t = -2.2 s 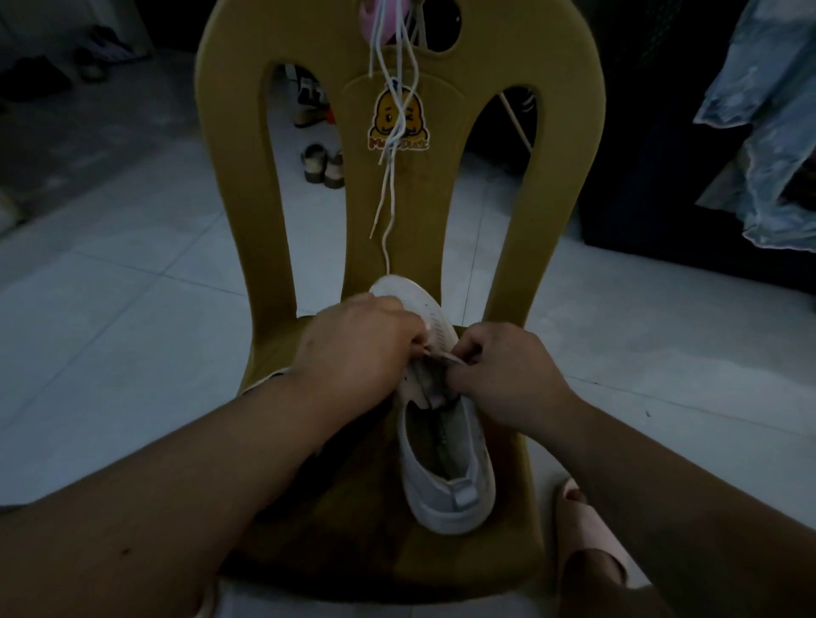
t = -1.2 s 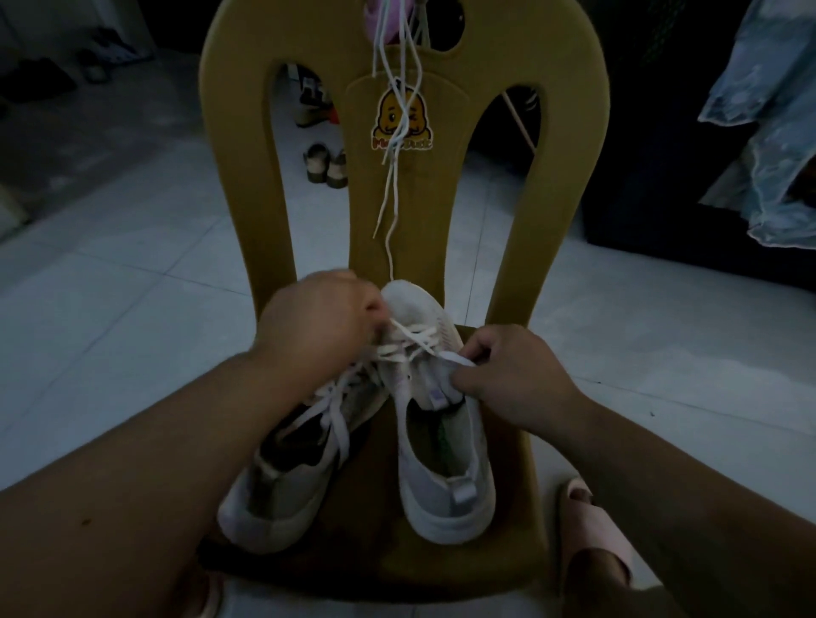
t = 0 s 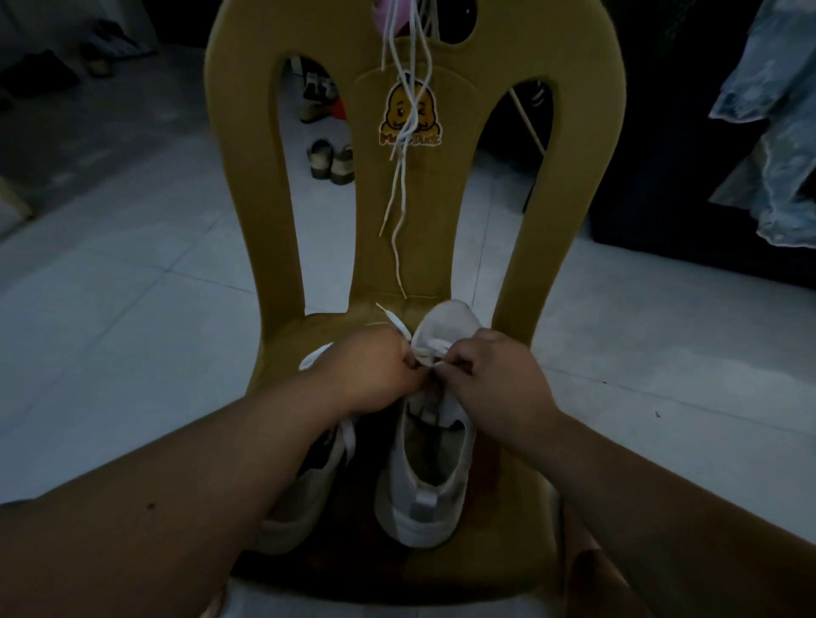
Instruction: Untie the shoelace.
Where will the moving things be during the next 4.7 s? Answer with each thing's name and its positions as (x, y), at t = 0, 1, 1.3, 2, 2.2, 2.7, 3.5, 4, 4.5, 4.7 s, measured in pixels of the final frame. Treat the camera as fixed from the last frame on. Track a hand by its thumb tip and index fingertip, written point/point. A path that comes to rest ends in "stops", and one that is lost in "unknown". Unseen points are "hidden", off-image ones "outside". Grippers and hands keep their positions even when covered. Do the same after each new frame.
white sneaker: (431, 420) (421, 395) (422, 401) (422, 383) (417, 386) (429, 387) (436, 384) (412, 367) (423, 385) (424, 381)
white shoelace: (431, 356) (448, 335) (424, 335) (437, 325) (449, 334) (434, 321) (435, 316) (421, 323) (434, 335) (434, 325)
left hand: (428, 368)/(401, 386) (413, 348)/(400, 371) (420, 349)/(408, 371) (414, 327)/(407, 353) (408, 337)/(400, 361) (427, 333)/(417, 355) (429, 329)/(426, 352) (391, 312)/(387, 339) (420, 331)/(416, 355) (416, 327)/(413, 350)
right hand: (434, 357)/(435, 361) (519, 299)/(512, 309) (419, 348)/(424, 324) (476, 327)/(479, 329) (515, 327)/(518, 325) (430, 340)/(427, 327) (433, 340)/(427, 317) (482, 365)/(498, 378) (415, 340)/(421, 343) (445, 339)/(452, 354)

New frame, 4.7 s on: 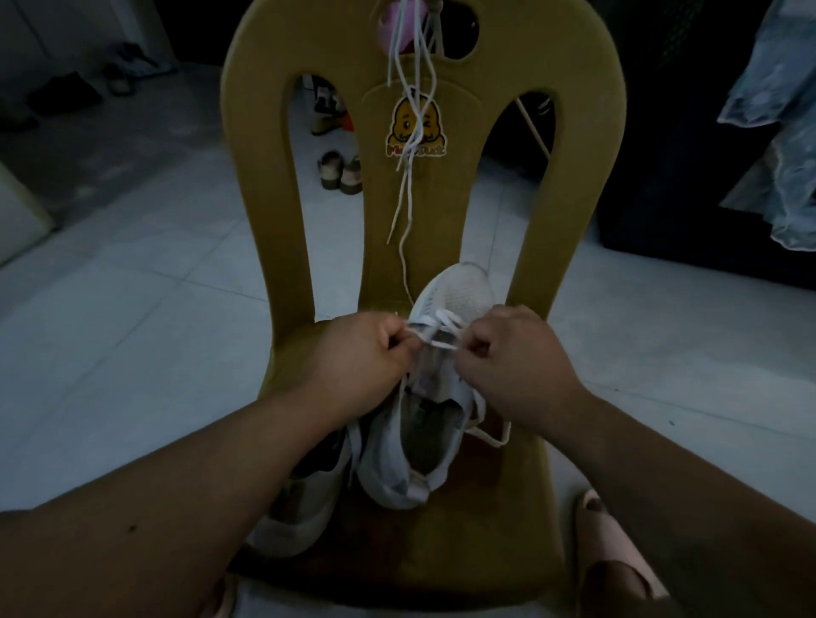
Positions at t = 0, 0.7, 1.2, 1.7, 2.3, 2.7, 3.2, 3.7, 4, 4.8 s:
white sneaker: (430, 386) (420, 411) (435, 399) (448, 406) (454, 416) (451, 420) (459, 419) (457, 420) (464, 421) (473, 425)
white shoelace: (440, 331) (439, 347) (446, 349) (425, 343) (424, 345) (451, 361) (423, 357) (434, 350) (433, 351) (412, 352)
left hand: (422, 333)/(419, 356) (422, 355)/(411, 378) (448, 351)/(447, 332) (393, 310)/(389, 317) (393, 299)/(391, 304) (449, 349)/(467, 332) (398, 330)/(398, 304) (420, 330)/(423, 329) (409, 336)/(410, 310) (382, 322)/(376, 312)
right hand: (450, 345)/(458, 360) (427, 384)/(459, 364) (444, 366)/(445, 351) (464, 375)/(460, 356) (464, 378)/(459, 367) (450, 378)/(449, 369) (469, 379)/(466, 368) (461, 375)/(459, 368) (472, 377)/(474, 372) (487, 378)/(483, 371)

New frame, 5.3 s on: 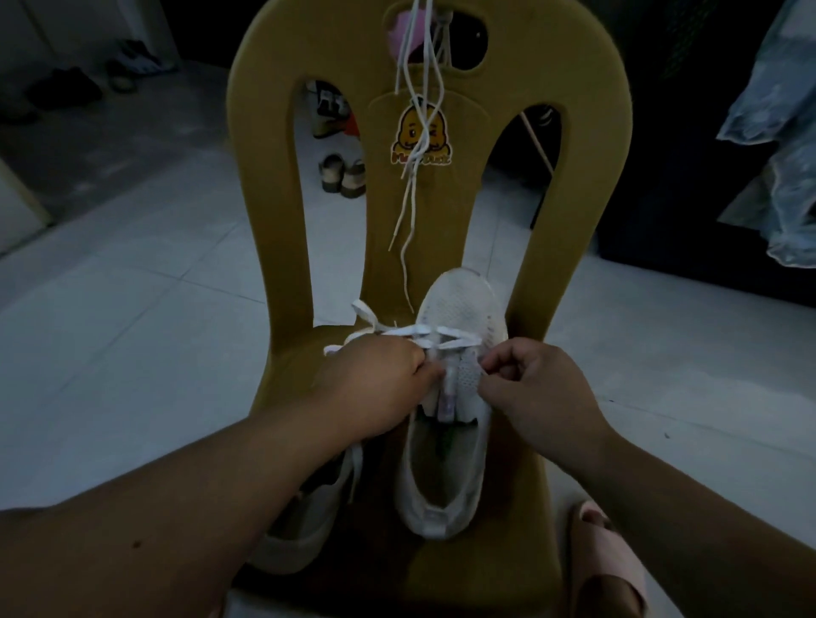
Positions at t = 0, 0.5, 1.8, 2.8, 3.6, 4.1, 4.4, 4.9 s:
white sneaker: (450, 401) (441, 411) (427, 414) (427, 408) (426, 409) (429, 399) (442, 399) (432, 404)
white shoelace: (418, 334) (419, 333) (419, 338) (419, 336) (421, 333) (448, 337) (422, 322) (437, 328)
left hand: (444, 350)/(428, 377) (446, 348)/(445, 368) (433, 354)/(417, 388) (429, 350)/(412, 385) (429, 351)/(417, 376) (418, 352)/(392, 388) (437, 346)/(422, 375) (432, 335)/(410, 363)
right hand: (474, 375)/(477, 370) (452, 338)/(453, 343) (430, 361)/(434, 330) (441, 346)/(444, 343) (436, 348)/(438, 347) (491, 361)/(498, 360) (445, 322)/(441, 317) (453, 314)/(447, 330)

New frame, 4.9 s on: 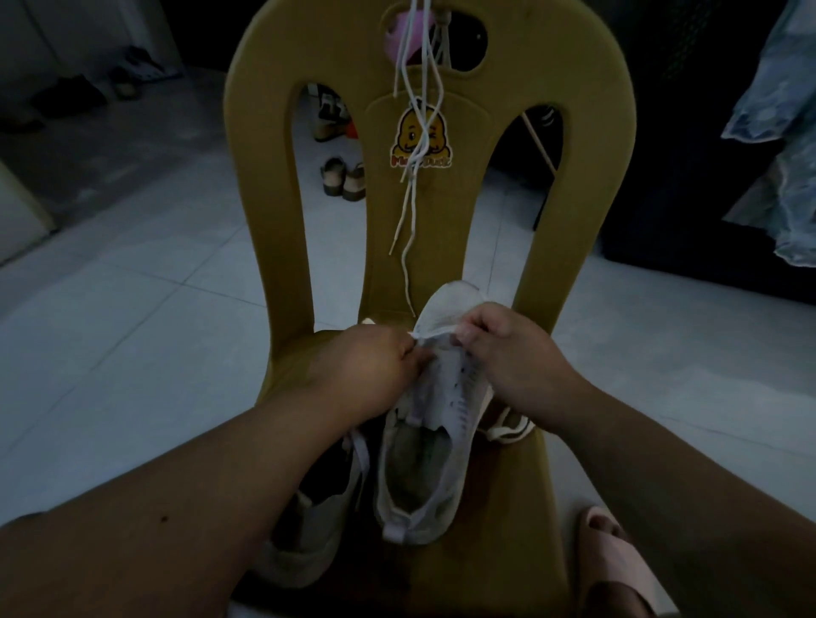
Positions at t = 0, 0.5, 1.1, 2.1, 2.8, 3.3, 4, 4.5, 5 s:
white sneaker: (435, 410) (424, 420) (436, 426) (435, 423) (438, 427) (422, 421) (433, 420) (433, 428) (431, 436)
white shoelace: (439, 333) (501, 330) (437, 345) (461, 342) (446, 347) (528, 375) (496, 417) (499, 379) (524, 394)
left hand: (433, 339)/(412, 368) (419, 348)/(398, 375) (448, 346)/(419, 376) (439, 347)/(416, 378) (445, 355)/(424, 375) (417, 349)/(386, 380) (437, 350)/(405, 379) (432, 363)/(399, 382) (431, 368)/(399, 385)
right hand: (455, 318)/(449, 335) (599, 283)/(586, 297) (438, 329)/(437, 331) (452, 323)/(451, 310) (442, 337)/(439, 332) (589, 276)/(579, 295) (461, 342)/(462, 346) (529, 291)/(522, 289) (542, 315)/(541, 321)

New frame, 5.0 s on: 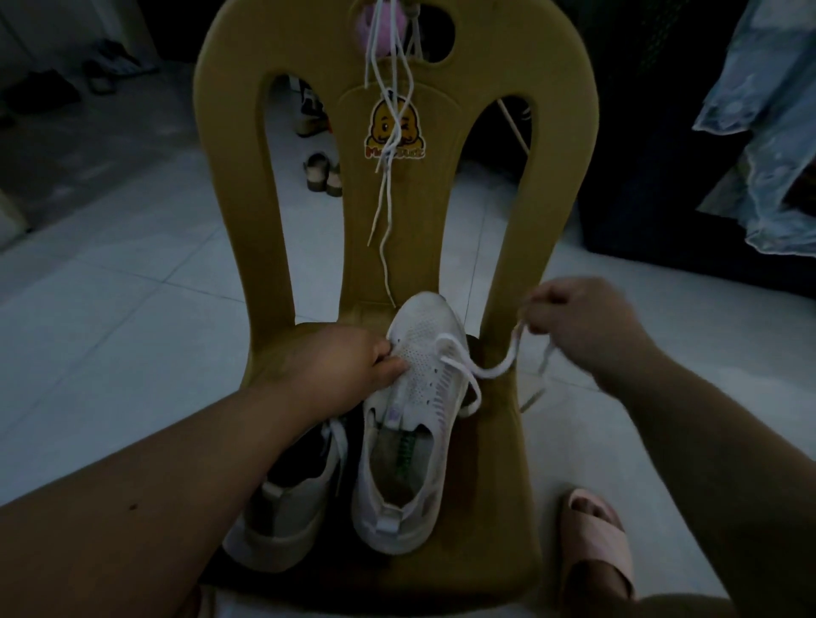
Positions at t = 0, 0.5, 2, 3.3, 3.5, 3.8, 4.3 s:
white sneaker: (411, 422) (407, 424) (410, 422) (424, 429) (422, 430) (419, 437) (419, 436)
white sneaker: (291, 487) (291, 487) (291, 487) (291, 487) (291, 487) (291, 487) (301, 459)
white shoelace: (486, 370) (448, 355) (480, 283) (567, 462) (559, 503) (559, 503) hidden
left hand: (409, 356)/(378, 373) (407, 359)/(373, 377) (446, 385)/(443, 344) (423, 389)/(437, 354) (425, 391)/(436, 349) (426, 385)/(429, 331) (331, 425)/(328, 382)
right hand: (514, 300)/(514, 307) (458, 301)/(455, 318) (493, 280)/(489, 300) (576, 416)/(577, 409) (575, 383)/(575, 386) (430, 424)/(445, 402) (462, 424)/(463, 435)

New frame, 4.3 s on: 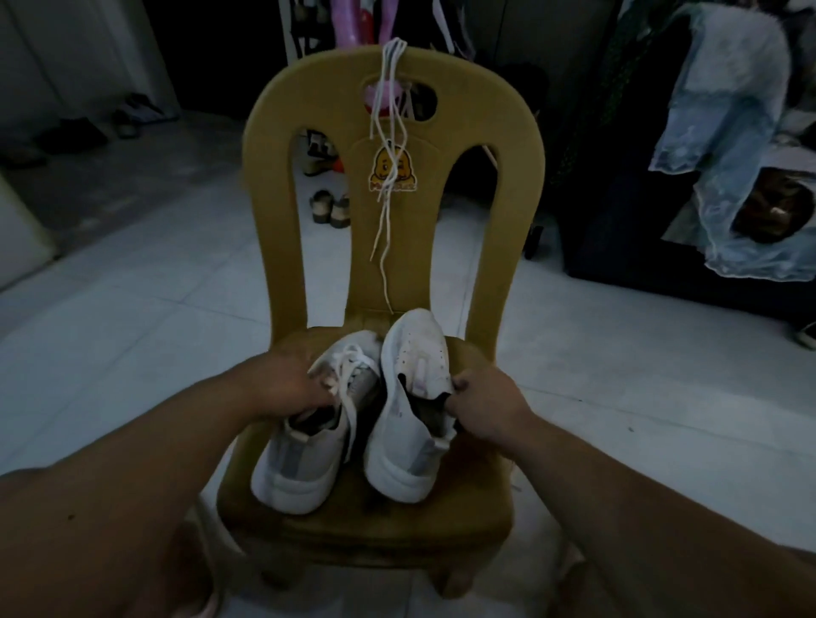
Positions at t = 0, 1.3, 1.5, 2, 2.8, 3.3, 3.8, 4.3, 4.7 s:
white sneaker: (412, 405) (310, 348) (304, 348) (338, 336) stops
white sneaker: (316, 424) (149, 377) (155, 381) (343, 414) (411, 446) (398, 436) (403, 437) (395, 440) (393, 443)
white shoelace: (344, 376) (344, 376) (344, 376) (344, 376) (431, 392) (414, 385) (403, 339) (362, 314) (359, 311)
left hand: (340, 399)/(338, 368) (73, 360)/(107, 351) (89, 359)/(125, 349) (314, 368)/(347, 364) (417, 397)/(443, 377) (425, 346)/(431, 368) (376, 264)/(396, 275) (284, 196)/(303, 202) (272, 187)/(291, 191)
right hand: (447, 400)/(449, 411) (334, 341)/(345, 336) (319, 353)/(327, 332) (463, 315)/(460, 306) (440, 370)/(447, 378) (413, 377)/(433, 365) (414, 406)/(432, 418) (410, 416)/(426, 422) (413, 421)/(429, 426)

